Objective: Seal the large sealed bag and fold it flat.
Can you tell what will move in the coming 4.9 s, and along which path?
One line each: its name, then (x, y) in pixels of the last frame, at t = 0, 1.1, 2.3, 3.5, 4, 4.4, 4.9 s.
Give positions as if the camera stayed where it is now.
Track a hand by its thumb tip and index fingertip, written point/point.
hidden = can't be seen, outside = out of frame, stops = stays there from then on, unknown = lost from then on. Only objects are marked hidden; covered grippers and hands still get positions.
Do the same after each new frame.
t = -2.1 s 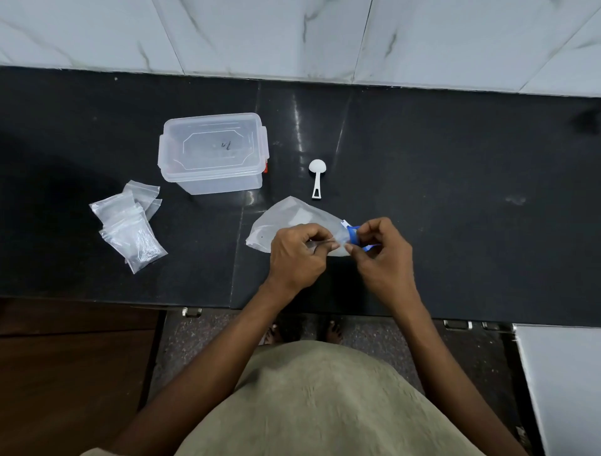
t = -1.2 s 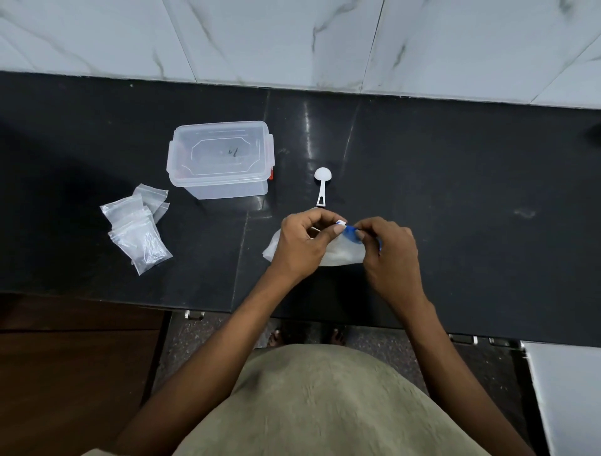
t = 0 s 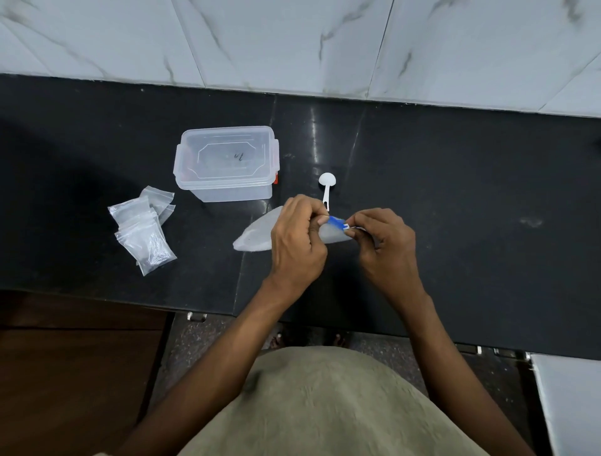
large zip bag with blue seal: (305, 231) (328, 224) (330, 248) (378, 215) (375, 199) (374, 197) (376, 195)
left hand: (310, 217)/(318, 220) (295, 203)/(295, 213) (302, 244)/(302, 213) (326, 222)/(331, 199) (365, 207)/(365, 179) (364, 208)/(365, 180) (363, 200)/(362, 172)
right hand: (354, 229)/(349, 225) (391, 220)/(390, 226) (365, 244)/(369, 222) (420, 205)/(411, 209) (403, 188)/(409, 180) (367, 197)/(378, 178) (376, 193)/(394, 172)

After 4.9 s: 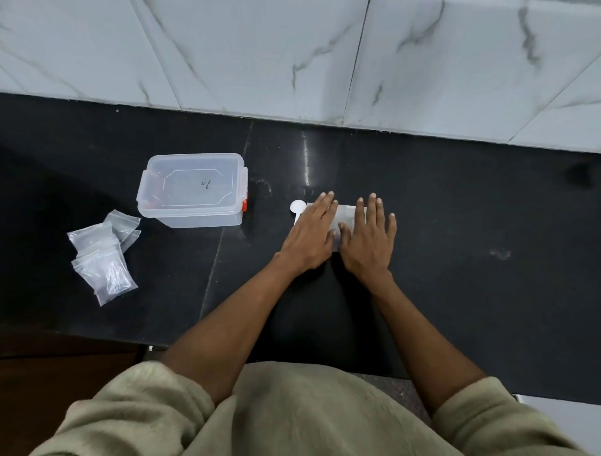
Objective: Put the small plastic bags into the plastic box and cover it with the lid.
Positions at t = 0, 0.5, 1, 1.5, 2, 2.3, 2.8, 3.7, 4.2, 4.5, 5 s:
clear plastic lid: (193, 184) (193, 184) (202, 199) (207, 206) (195, 219) (189, 260) (206, 282) stops
clear plastic box with red latches: (195, 196) (195, 196) (200, 210) (203, 215) (198, 211) stops
small bag with dark pieces: (106, 275) (106, 275) (106, 275) (106, 275) (106, 275) (106, 275) (106, 275) (98, 272) (106, 254) (87, 242) (186, 203)
left hand: (332, 230)/(332, 201) (206, 192)/(198, 160) (147, 181)/(153, 181) (163, 185)/(161, 186) (158, 193)/(156, 184) (153, 195)/(160, 185) (139, 198)/(152, 193) (84, 231)/(87, 226) (103, 235)/(107, 225) (89, 211)/(88, 209) (161, 210)/(149, 194)
right hand: (345, 223)/(365, 201) (243, 182)/(262, 166) (233, 201)/(250, 196) (217, 186)/(231, 179) (209, 189)/(212, 177) (219, 272)/(206, 258) (210, 320)/(207, 303) (101, 268)/(111, 251) (106, 248)/(115, 249) (97, 237)/(101, 238) (196, 200)/(197, 210)

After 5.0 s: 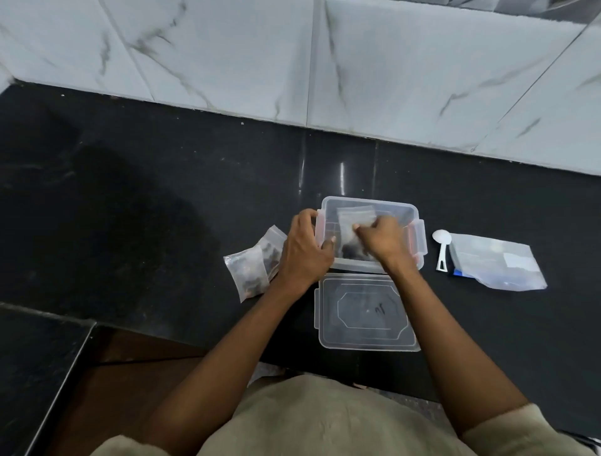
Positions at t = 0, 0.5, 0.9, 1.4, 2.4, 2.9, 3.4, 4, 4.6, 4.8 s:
small bag with dark pieces: (356, 230) (346, 240) (339, 238) (342, 239) (342, 239) hidden hidden hidden hidden hidden
small bag with dark and brown pieces: (247, 273) (247, 273) (247, 273) (251, 275) (333, 259) (417, 229) (402, 235) (381, 238) (375, 233) (376, 234)
small bag with dark pieces: (272, 246) (272, 246) (272, 246) (272, 246) (275, 241) (360, 228) (348, 227) (342, 232) (342, 232) (355, 234)
left hand: (334, 236)/(321, 219) (328, 237)/(317, 230) (329, 234)/(319, 232) (231, 269)/(232, 263) (264, 250)/(262, 250) (343, 244)/(346, 227) (354, 248)/(343, 238) (352, 256)/(346, 251) (354, 256)/(348, 255) (354, 239)/(354, 229)
right hand: (356, 226)/(361, 237) (361, 228)/(373, 220) (341, 240)/(340, 230) (267, 283)/(268, 256) (345, 258)/(342, 259) (421, 228)/(431, 239) (408, 236)/(408, 236) (386, 238)/(389, 214) (368, 251)/(364, 239) (369, 246)/(364, 234)

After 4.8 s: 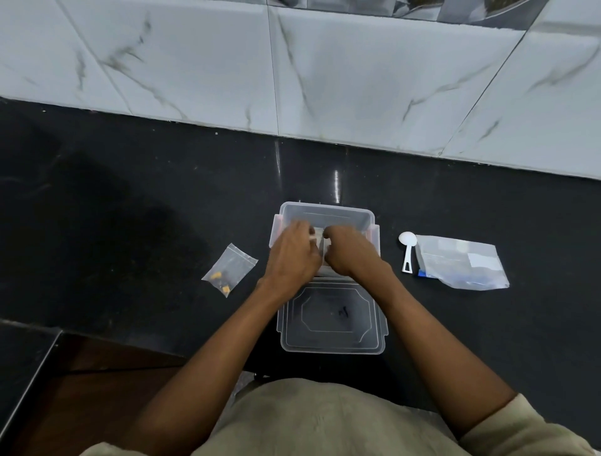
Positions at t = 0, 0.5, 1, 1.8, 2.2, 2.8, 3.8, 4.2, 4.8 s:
clear plastic lid: (332, 316) (332, 316) (332, 316) (332, 316) (332, 316) (332, 316) (340, 313) (340, 266) (324, 234)
small bag with yellow pieces: (230, 269) (234, 268) (280, 236) (327, 244) (327, 243) (339, 246) (353, 254) stops
left hand: (313, 242)/(313, 232) (232, 271)/(214, 259) (281, 242)/(279, 231) (300, 260)/(306, 260) (298, 262)/(305, 269) (298, 262)/(304, 268) (280, 301)/(285, 300) (276, 265)/(282, 266) (275, 246)/(276, 223)
right hand: (330, 249)/(327, 237) (321, 253)/(315, 251) (298, 234)/(296, 226) (322, 248)/(332, 227) (323, 248)/(334, 236) (330, 254)/(332, 258) (388, 313)/(390, 305) (415, 300)/(405, 274) (370, 247)/(379, 237)

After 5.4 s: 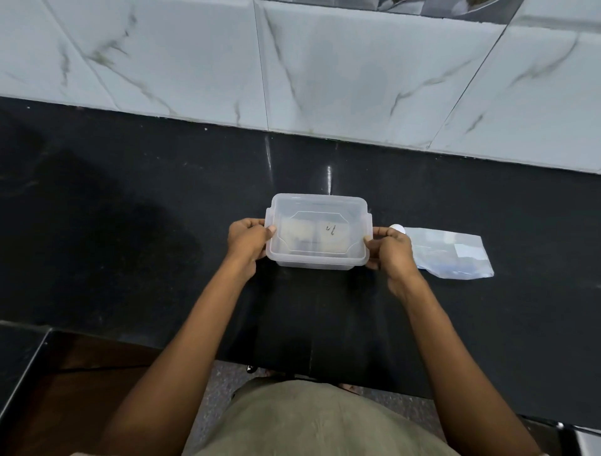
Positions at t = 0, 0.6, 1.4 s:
clear plastic lid: (318, 228) (318, 228) (332, 234)
clear plastic box with red latches: (318, 236) (318, 236) (331, 241)
left hand: (271, 231)/(270, 226) (272, 229)/(266, 234) (284, 238)/(279, 240)
right hand: (370, 244)/(365, 235) (367, 242)/(368, 238) (388, 257)/(387, 258)

